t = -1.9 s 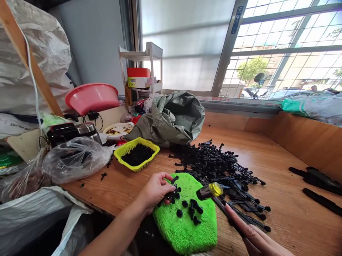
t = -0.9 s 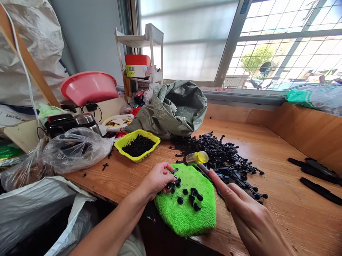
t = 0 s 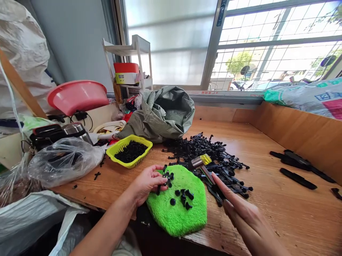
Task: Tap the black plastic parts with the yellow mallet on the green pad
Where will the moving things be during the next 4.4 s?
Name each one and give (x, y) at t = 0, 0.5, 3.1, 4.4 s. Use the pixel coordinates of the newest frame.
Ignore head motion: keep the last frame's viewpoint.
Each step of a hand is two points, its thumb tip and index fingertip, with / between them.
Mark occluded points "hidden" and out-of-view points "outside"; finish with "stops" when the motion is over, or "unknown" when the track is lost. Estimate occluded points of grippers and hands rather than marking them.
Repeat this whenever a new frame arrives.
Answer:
yellow-faced mallet with black handle: (209, 176) (209, 190) (202, 197) (211, 193)
bunch of black plastic strips: (165, 178) (171, 181) (166, 183) (163, 191)
left hand: (171, 180)/(165, 170) (178, 185)/(169, 172) (169, 184)/(164, 180) (164, 191)/(167, 187)
right hand: (226, 198)/(215, 175) (231, 213)/(215, 191) (228, 225)/(210, 198) (239, 218)/(220, 195)

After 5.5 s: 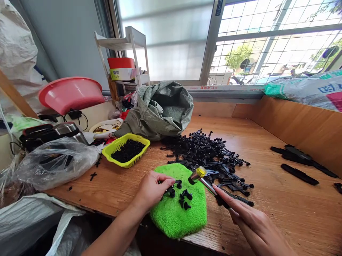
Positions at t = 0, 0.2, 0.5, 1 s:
yellow-faced mallet with black handle: (208, 186) (207, 183) (197, 183) (195, 182)
right hand: (231, 207)/(216, 187) (230, 205)/(214, 183) (227, 202)/(206, 180) (228, 201)/(205, 179)

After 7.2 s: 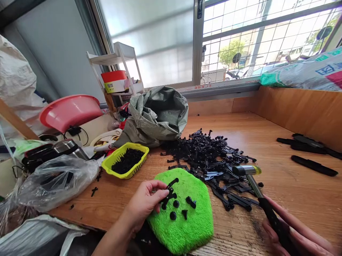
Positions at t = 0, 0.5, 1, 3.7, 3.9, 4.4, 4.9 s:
yellow-faced mallet with black handle: hidden hidden hidden (199, 203) (201, 201) (230, 195) hidden
bunch of black plastic strips: (168, 193) (170, 197) (169, 197) (162, 202) (164, 202) (168, 201) (174, 204)
left hand: (170, 192)/(167, 190) (173, 193)/(169, 194) (172, 194)/(168, 195) (172, 202)/(161, 197) (171, 203)/(161, 198) (173, 192)/(175, 193) (179, 197)/(183, 201)

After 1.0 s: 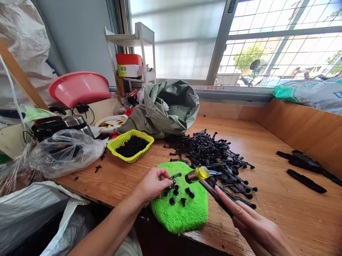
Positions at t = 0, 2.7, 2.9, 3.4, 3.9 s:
yellow-faced mallet with black handle: hidden (201, 193) (204, 192) (230, 191) hidden
bunch of black plastic strips: (171, 184) (165, 187) (166, 188) (170, 187) (175, 192)
left hand: (174, 182)/(170, 182) (175, 188)/(164, 183) (174, 189)/(163, 184) (177, 180)/(177, 182) (181, 186)/(182, 190)

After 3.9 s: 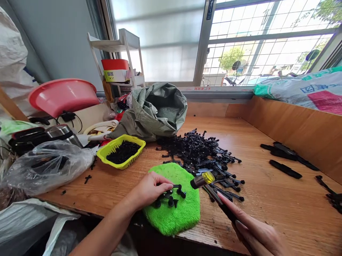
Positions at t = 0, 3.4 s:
bunch of black plastic strips: (167, 193) (174, 178)
left hand: (173, 187)/(175, 191) (184, 181)/(172, 176)

